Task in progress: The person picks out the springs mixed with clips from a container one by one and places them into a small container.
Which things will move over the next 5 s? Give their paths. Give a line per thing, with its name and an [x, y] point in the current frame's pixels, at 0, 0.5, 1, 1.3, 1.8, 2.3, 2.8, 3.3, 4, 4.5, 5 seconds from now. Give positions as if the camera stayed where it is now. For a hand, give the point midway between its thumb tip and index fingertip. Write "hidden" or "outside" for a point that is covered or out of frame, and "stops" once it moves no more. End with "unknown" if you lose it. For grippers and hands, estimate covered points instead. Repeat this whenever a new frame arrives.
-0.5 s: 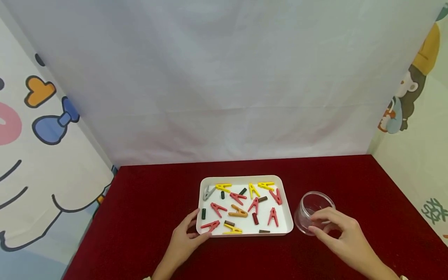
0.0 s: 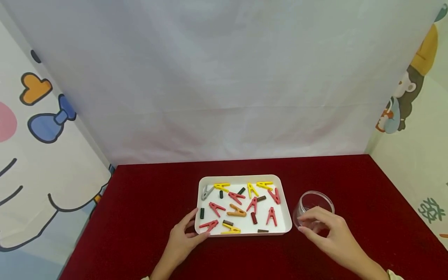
right hand: [292, 221] [283, 220] [275, 219] [271, 220] [263, 218] [259, 222] stops

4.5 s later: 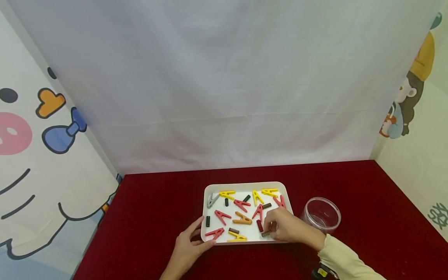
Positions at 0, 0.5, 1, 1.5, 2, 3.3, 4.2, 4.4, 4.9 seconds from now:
brown coil spring: [266, 234] [269, 232] [269, 231] [272, 230] [276, 227] [292, 221] [305, 215] [307, 215] [312, 213]
right hand: [264, 228] [266, 227] [267, 227] [269, 226] [271, 224] [288, 218] [299, 212] [301, 213] [307, 211]

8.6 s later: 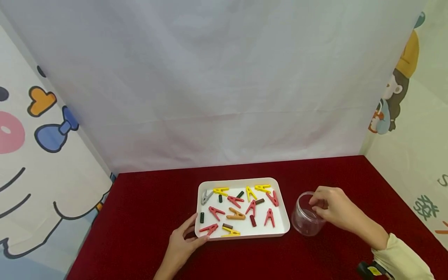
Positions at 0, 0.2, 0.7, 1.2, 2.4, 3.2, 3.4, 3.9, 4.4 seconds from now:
right hand: [304, 204] [303, 204] [297, 203] [290, 203] [271, 204] [261, 207] [259, 208] [255, 209] [252, 212]

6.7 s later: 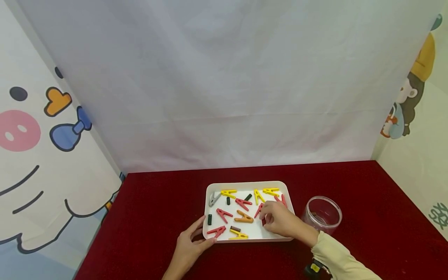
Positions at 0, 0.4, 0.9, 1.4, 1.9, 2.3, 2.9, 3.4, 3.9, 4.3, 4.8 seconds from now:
red coil spring: [264, 222] [266, 221] [267, 220] [269, 218] [271, 217] [274, 215] [278, 214] [282, 214] [289, 214] [294, 214] [301, 213]
right hand: [258, 218] [260, 218] [262, 217] [263, 216] [265, 214] [267, 213] [272, 212] [275, 212] [281, 211] [286, 212] [292, 210]

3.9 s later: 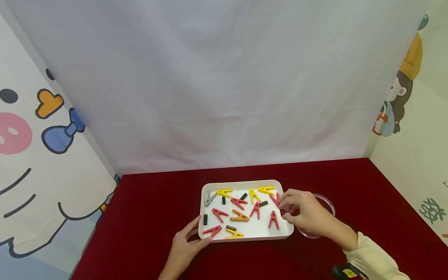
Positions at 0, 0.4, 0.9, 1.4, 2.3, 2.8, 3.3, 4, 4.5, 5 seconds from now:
red coil spring: [283, 212] [288, 212] [295, 210] [301, 207] [308, 207] [312, 207] [314, 208] [316, 209] [316, 210] hidden
right hand: [275, 210] [280, 210] [286, 208] [292, 206] [300, 206] [304, 206] [307, 206] stops

